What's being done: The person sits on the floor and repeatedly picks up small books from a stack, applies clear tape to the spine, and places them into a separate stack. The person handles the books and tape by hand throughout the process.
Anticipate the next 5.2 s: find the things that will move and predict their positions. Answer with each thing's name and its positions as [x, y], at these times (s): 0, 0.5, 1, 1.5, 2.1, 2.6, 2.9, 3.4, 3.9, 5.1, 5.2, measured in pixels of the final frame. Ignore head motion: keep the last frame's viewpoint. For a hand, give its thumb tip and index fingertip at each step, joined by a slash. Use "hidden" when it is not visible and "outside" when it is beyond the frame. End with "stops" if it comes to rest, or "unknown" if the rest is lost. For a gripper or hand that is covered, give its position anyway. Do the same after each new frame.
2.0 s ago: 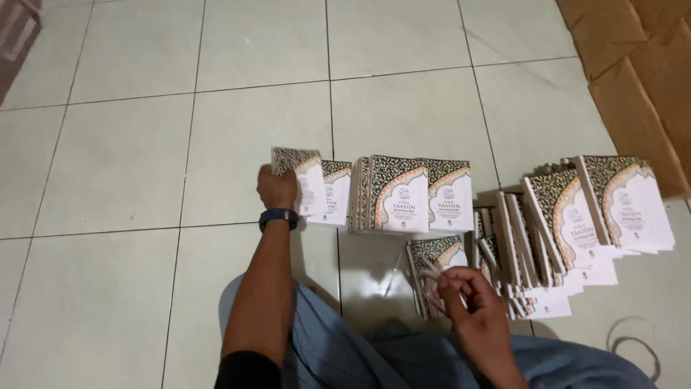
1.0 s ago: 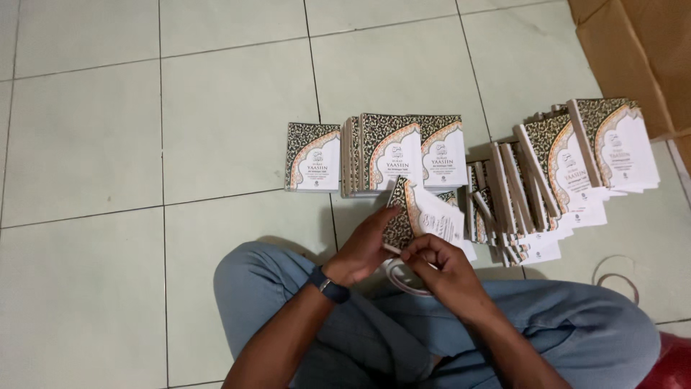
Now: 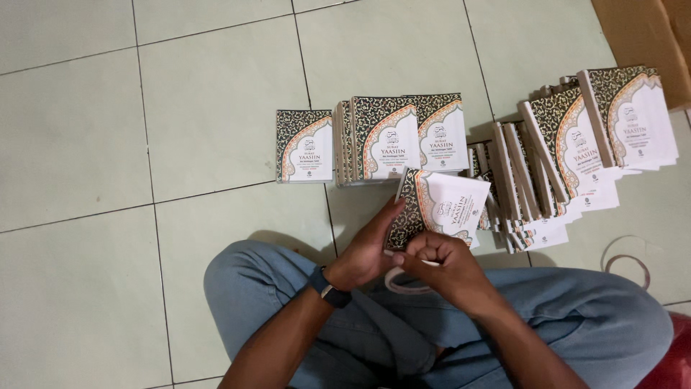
Yaasiin booklet with patterned cover: [437, 210] [437, 209] [438, 209] [439, 210] [436, 209] [422, 200] [394, 181] [391, 182] [396, 183] stops
thin roll of tape: [410, 278] [411, 274] [411, 274] [414, 272] [418, 271] [420, 278] [430, 275] [438, 276] [441, 274] [434, 274] [433, 271]
left hand: [402, 210]/[401, 188] [404, 221]/[400, 188] [404, 228]/[399, 189] [405, 237]/[405, 197] [418, 243]/[429, 194] [386, 221]/[391, 170] [351, 200]/[343, 142] [348, 205]/[342, 154] [345, 206]/[342, 165] [341, 201]/[325, 154] [335, 199]/[316, 151]
right hand: [398, 256]/[405, 261] [399, 252]/[406, 255] [399, 252]/[405, 255] [398, 249]/[408, 253] [411, 253]/[413, 253] [415, 248]/[400, 243] [426, 252]/[416, 251] [430, 244]/[425, 236] [431, 239]/[430, 241] [422, 237]/[427, 249] [422, 238]/[424, 250]

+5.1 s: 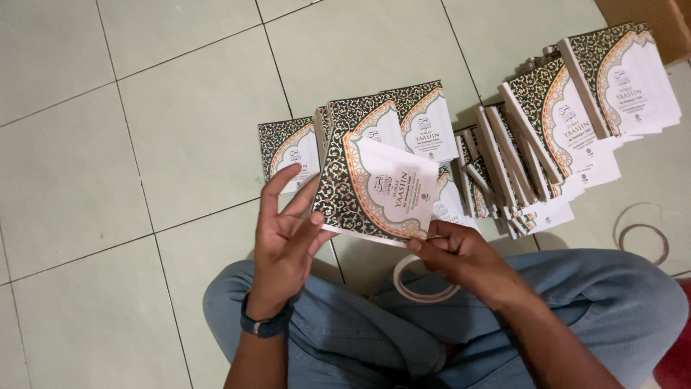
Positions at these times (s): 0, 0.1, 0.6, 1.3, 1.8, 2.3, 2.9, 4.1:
Yaasiin booklet with patterned cover: [377, 189] [376, 189] [377, 227] [352, 287] [387, 263] [383, 225] [460, 238] [460, 228]
thin roll of tape: [425, 278] [424, 275] [420, 273] [412, 298] [434, 277] [440, 257] [509, 206] [488, 216]
left hand: [316, 218]/[295, 170] [310, 217]/[286, 169] [336, 219]/[257, 168] [251, 235]/[254, 186] [407, 245]/[398, 213] [417, 238]/[394, 212] [447, 276]/[434, 264] [269, 158]/[255, 159]
right hand: [408, 240]/[416, 252] [408, 242]/[413, 253] [417, 249]/[416, 258] [402, 271]/[405, 280] [430, 255]/[417, 247] [430, 234]/[424, 229] [507, 191]/[506, 182] [471, 203]/[466, 191]

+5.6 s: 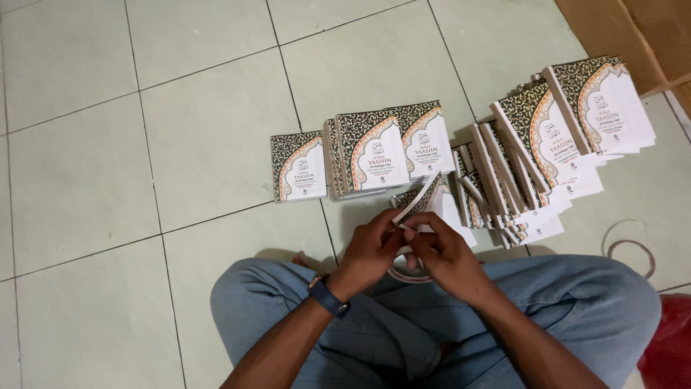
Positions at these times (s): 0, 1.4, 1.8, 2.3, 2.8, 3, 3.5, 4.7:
thin roll of tape: [411, 266] [404, 268] [403, 260] [404, 259] [410, 251] [411, 252] [417, 261] [409, 284]
left hand: [402, 230]/[409, 206] [377, 211]/[384, 209] [384, 214]/[397, 203] [388, 209]/[403, 196] [365, 204]/[374, 192] [366, 203]/[375, 193] [382, 206]/[384, 192] [377, 209]/[383, 192]
right hand: [413, 231]/[402, 223] [393, 251]/[389, 244] [389, 249]/[393, 244] [391, 245]/[398, 246] [392, 241]/[402, 242] [396, 239]/[399, 239] [398, 243]/[405, 248] [406, 241]/[397, 246]

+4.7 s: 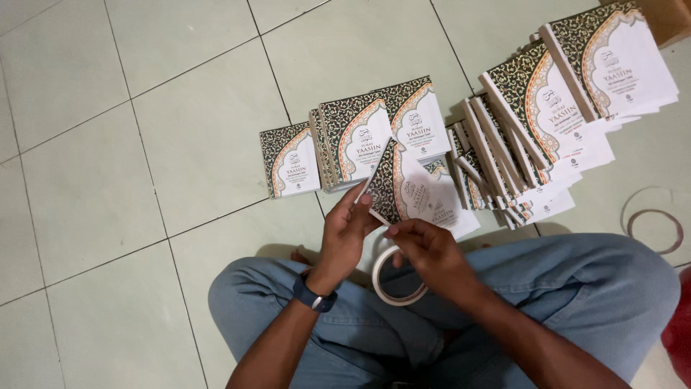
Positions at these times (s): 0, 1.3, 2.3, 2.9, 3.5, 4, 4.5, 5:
Yaasiin booklet with patterned cover: [397, 192] [354, 167] [355, 167] [356, 167] [354, 162] [357, 166] [359, 170] [352, 177]
thin roll of tape: [401, 276] [407, 235] [406, 238] [404, 244] [401, 232] [402, 231] [416, 234] [435, 219]
left hand: [364, 200]/[371, 181] [310, 193]/[316, 170] [304, 190]/[311, 165] [296, 189]/[307, 165] [312, 190]/[307, 169] [304, 187]/[315, 164] [401, 221]/[369, 181] [391, 218]/[351, 174]
right hand: [394, 232]/[387, 237] [398, 219]/[401, 211] [403, 219]/[395, 212] [405, 221]/[396, 216] [408, 219]/[401, 209] [407, 221]/[403, 212] [402, 219]/[399, 208] [415, 207]/[412, 200]

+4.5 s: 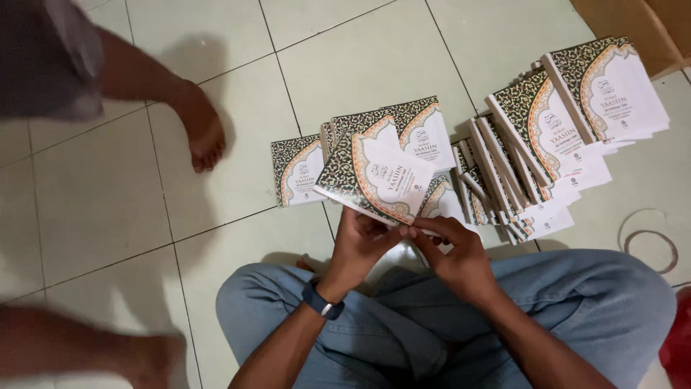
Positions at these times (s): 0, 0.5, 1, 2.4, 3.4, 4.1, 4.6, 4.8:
Yaasiin booklet with patterned cover: [377, 179] [369, 186] [404, 207] [416, 216] stops
Yaasiin booklet with patterned cover: [297, 170] [297, 170] [297, 170] [297, 170] [297, 170] [240, 138] [414, 206] [435, 198]
thin roll of tape: [425, 244] [444, 231] [456, 204] [414, 233] [425, 227] [407, 242] [416, 270] [427, 258]
left hand: [411, 231]/[381, 192] [402, 228]/[364, 185] [423, 251]/[394, 209] [414, 220]/[403, 196] [310, 140]/[301, 123] [245, 154]/[226, 154] [391, 216]/[385, 212] [406, 221]/[402, 202]
right hand: [412, 230]/[409, 219] [425, 218]/[422, 212] [468, 206]/[457, 188] [402, 243]/[413, 199] [435, 219]/[431, 217] [408, 239]/[409, 238] [416, 252]/[417, 248] [422, 241]/[418, 237]

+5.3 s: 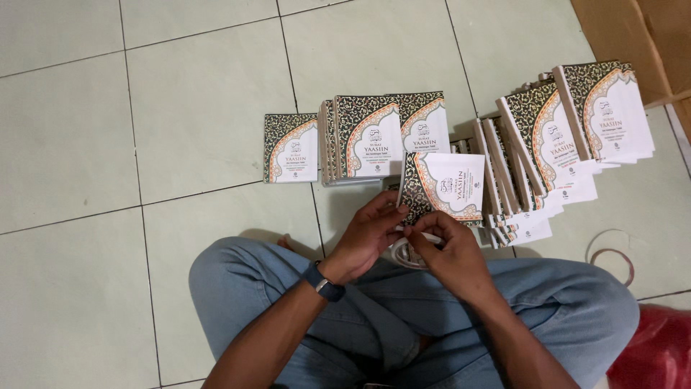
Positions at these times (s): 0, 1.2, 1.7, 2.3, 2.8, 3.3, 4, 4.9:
Yaasiin booklet with patterned cover: [442, 190] [440, 190] [440, 190] [440, 190] [441, 188] [442, 185] [372, 153] [379, 153]
left hand: [406, 209]/[408, 197] [406, 209]/[410, 198] [407, 209]/[413, 198] [408, 209]/[414, 197] [407, 208]/[411, 192] [405, 219]/[408, 187] [310, 174]/[301, 140] [315, 176]/[303, 142]
right hand: [410, 230]/[411, 229] [411, 235]/[411, 232] [409, 237]/[409, 233] [403, 232]/[408, 234] [407, 233]/[408, 233] [411, 230]/[407, 228] [409, 227]/[402, 217] [411, 225]/[404, 215]

